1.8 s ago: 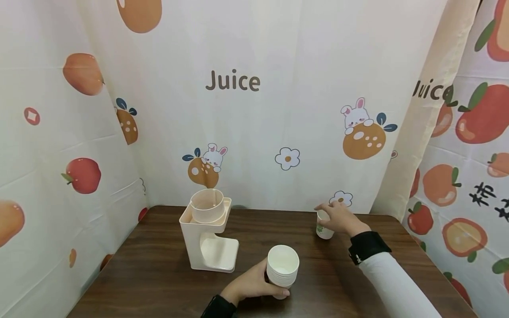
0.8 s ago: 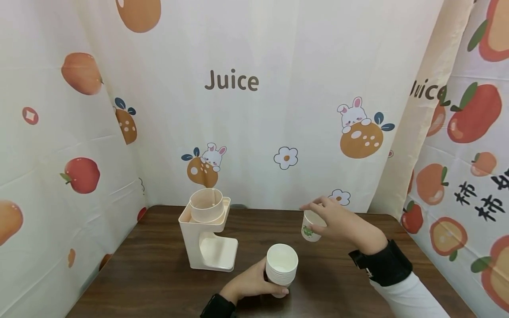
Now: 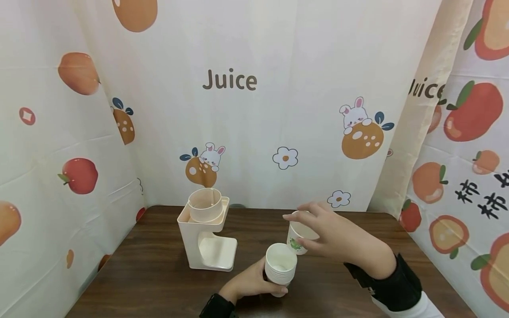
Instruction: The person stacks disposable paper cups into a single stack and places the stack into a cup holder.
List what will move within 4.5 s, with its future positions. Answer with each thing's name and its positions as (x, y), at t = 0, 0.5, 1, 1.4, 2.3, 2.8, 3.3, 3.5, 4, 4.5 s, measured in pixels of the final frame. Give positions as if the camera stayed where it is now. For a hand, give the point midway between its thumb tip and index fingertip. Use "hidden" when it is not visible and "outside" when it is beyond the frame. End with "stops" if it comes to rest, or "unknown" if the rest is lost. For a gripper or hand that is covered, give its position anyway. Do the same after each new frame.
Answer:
white paper cup with green print: (301, 236) (289, 242) (284, 252) (283, 256) (282, 260) hidden hidden hidden hidden hidden
left hand: (285, 274) (285, 275) (285, 276) (285, 275) (286, 274) (285, 275) (282, 271) (281, 271) (279, 269) (278, 267)
right hand: (292, 232) (280, 242) (273, 254) (272, 259) (271, 266) (280, 259) (285, 265) (285, 267) stops

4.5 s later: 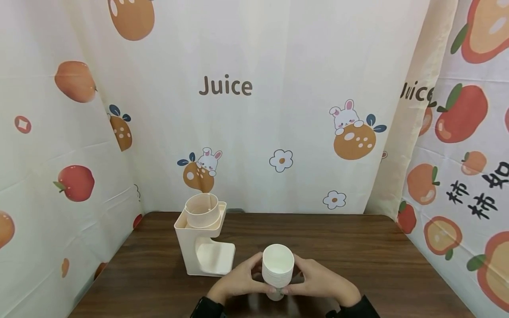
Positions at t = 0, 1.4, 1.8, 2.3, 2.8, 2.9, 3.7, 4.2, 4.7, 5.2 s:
stack of white paper cups: (277, 271) (275, 247) (273, 243) (264, 232) (246, 212) (244, 209) (215, 177) (205, 177) (205, 191) (203, 193)
left hand: (275, 272) (273, 253) (270, 248) (259, 237) (241, 219) (238, 216) (208, 183) (199, 182) (197, 195) (195, 198)
right hand: (282, 276) (283, 254) (281, 249) (271, 237) (254, 213) (251, 210) (223, 177) (213, 179) (211, 194) (209, 195)

